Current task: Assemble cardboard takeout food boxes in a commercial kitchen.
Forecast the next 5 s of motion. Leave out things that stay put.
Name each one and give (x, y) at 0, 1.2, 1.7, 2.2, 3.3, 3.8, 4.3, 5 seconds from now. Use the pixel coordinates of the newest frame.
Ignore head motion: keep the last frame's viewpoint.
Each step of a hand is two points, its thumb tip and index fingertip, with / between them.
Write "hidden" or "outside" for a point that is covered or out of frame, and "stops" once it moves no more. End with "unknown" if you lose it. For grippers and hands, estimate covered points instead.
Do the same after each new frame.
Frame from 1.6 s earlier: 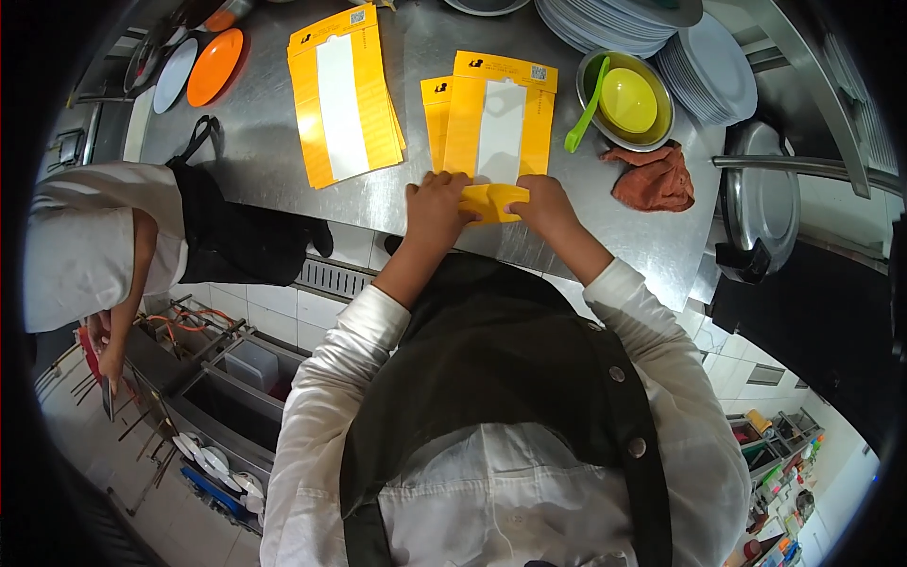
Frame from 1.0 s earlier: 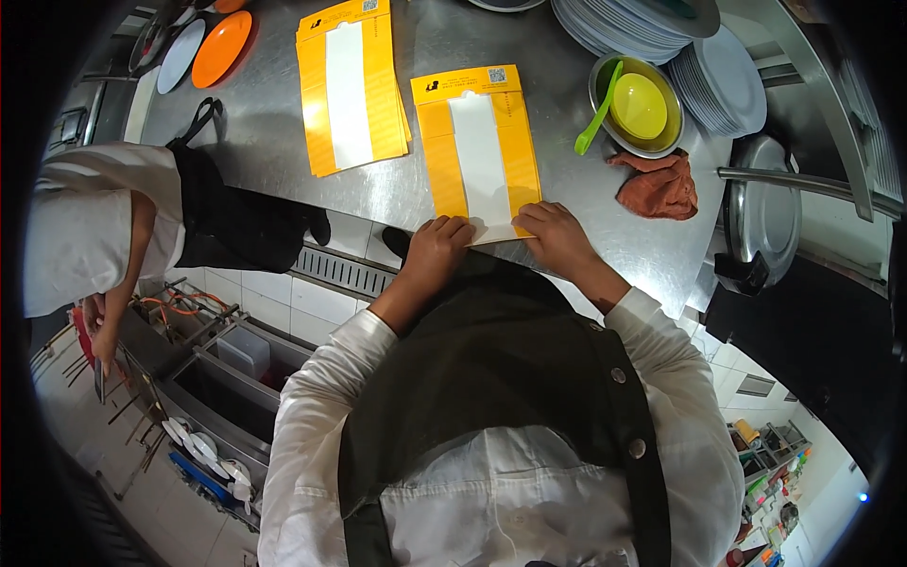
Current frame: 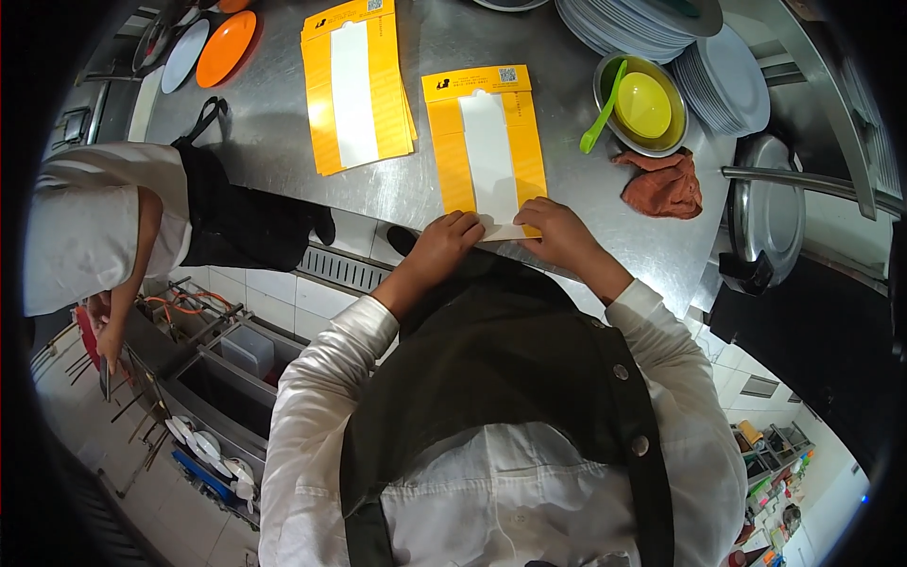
yellow and white cardboard takeout box: (485, 152) (485, 137) (488, 133) (482, 153) (466, 155) (454, 146) (528, 228) (629, 272)
right hand: (524, 242)/(523, 225) (500, 199)/(499, 175) (502, 181)/(514, 154) (534, 195)/(534, 187) (478, 238)/(480, 222) (468, 198)/(470, 198) unknown

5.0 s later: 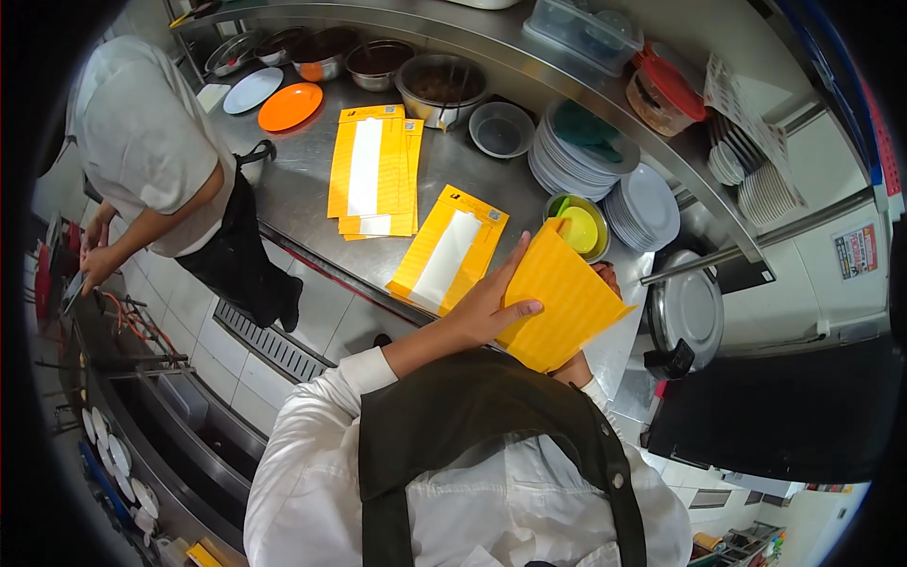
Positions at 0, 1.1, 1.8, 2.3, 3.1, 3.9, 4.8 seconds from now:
yellow and white cardboard takeout box: (558, 299) (525, 299) (491, 319) (479, 279) (413, 296) (356, 311) (440, 250)
left hand: (542, 302)/(532, 242) (482, 290)/(495, 277) (462, 299)/(445, 299) (424, 268)/(419, 266) (376, 277)/(382, 272) (314, 248)/(339, 253) (411, 264)/(381, 213)

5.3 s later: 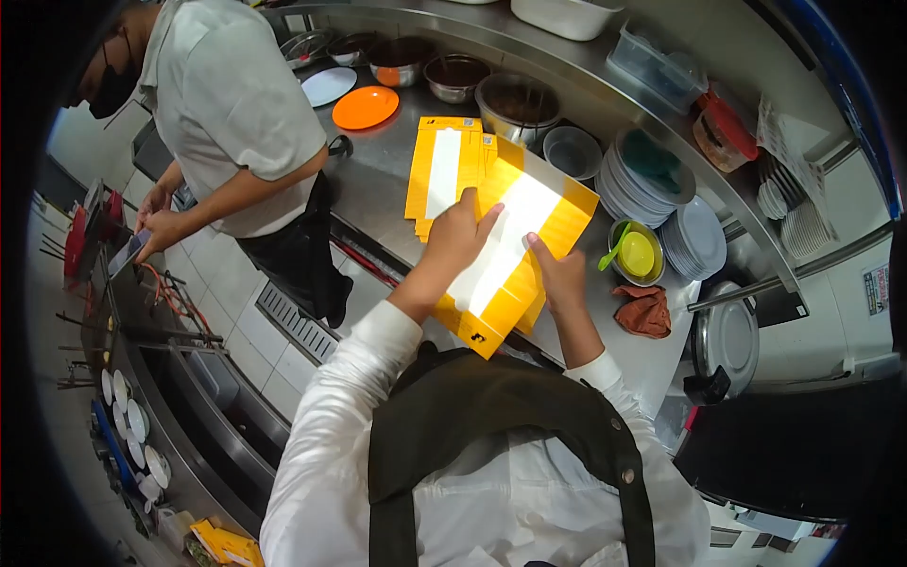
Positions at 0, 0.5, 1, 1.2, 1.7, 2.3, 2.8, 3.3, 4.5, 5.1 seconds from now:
yellow and white cardboard takeout box: (510, 244) (530, 232) (543, 245) (544, 249) (540, 267) (535, 320) (521, 273) (517, 269) (518, 278) (513, 265)
left hand: (500, 210)/(475, 203) (477, 230)/(447, 180) (449, 244)/(454, 221) (449, 251)/(452, 223) (473, 304)/(450, 244) (472, 310)/(495, 255) (494, 247)/(444, 210) (474, 221)/(477, 190) (485, 217)/(486, 202) (476, 281)/(461, 259)
right hand: (534, 236)/(535, 228) (569, 247)/(573, 237) (597, 268)/(597, 256) (599, 270)/(598, 259) (557, 285)/(605, 257) (528, 264)/(524, 262) (565, 224)/(563, 205) (569, 234)/(572, 224) (579, 222)/(575, 211) (528, 307)/(532, 288)

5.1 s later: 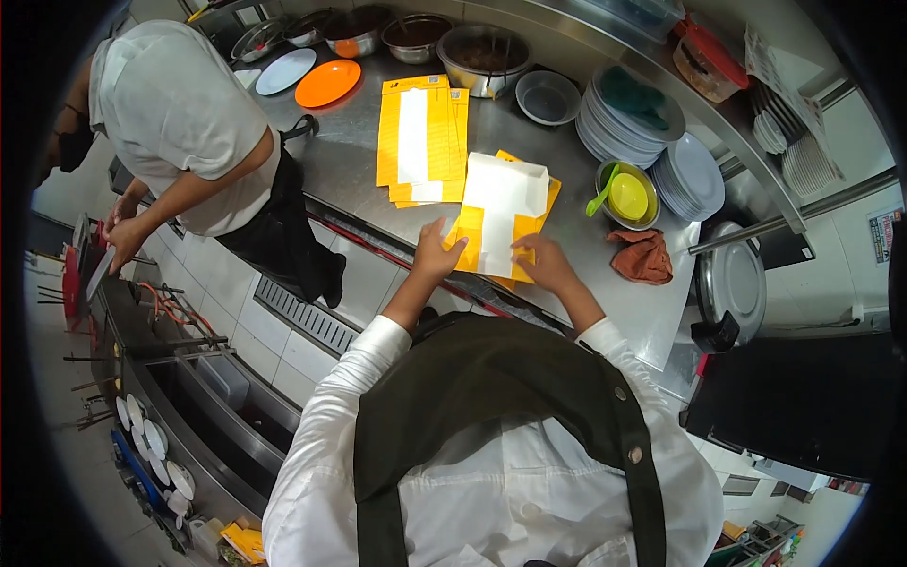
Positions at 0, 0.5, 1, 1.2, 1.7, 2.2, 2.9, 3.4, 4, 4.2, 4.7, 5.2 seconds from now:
yellow and white cardboard takeout box: (499, 218) (526, 224) (523, 230) (523, 234) (519, 219) (499, 242) (509, 286) (502, 273) (498, 262) (498, 264) (523, 275) (548, 281)
left hand: (461, 239)/(444, 218) (486, 273)/(478, 242) (492, 244)/(470, 211) (494, 248)/(490, 213) (476, 223)/(472, 199) (466, 234)/(467, 225) (453, 291)/(469, 283) (435, 249)/(452, 255) (436, 251)/(456, 251) (438, 249)/(451, 250) (452, 256)/(472, 259) (474, 267)/(487, 265)
right hand: (520, 261)/(521, 241) (515, 280)/(520, 257) (533, 266)/(544, 250) (543, 260)/(561, 242) (543, 236)/(561, 208) (530, 260)/(537, 224) (520, 303)/(518, 276) (524, 290)/(540, 255) (550, 277)/(556, 258) (563, 278)/(553, 260) (565, 272)/(559, 263) (587, 261)/(576, 253)

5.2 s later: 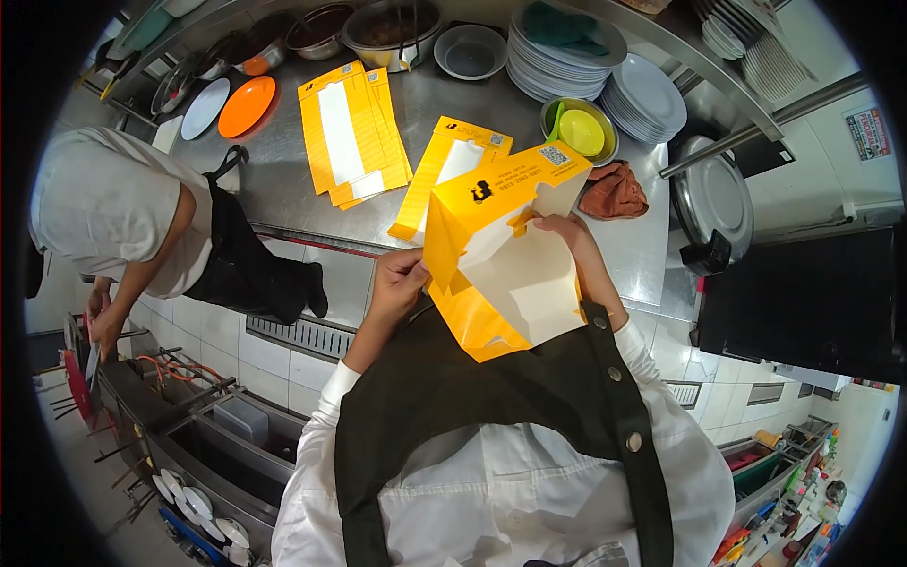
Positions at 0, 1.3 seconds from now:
right hand: (542, 219)/(531, 212) (579, 294)/(548, 272)

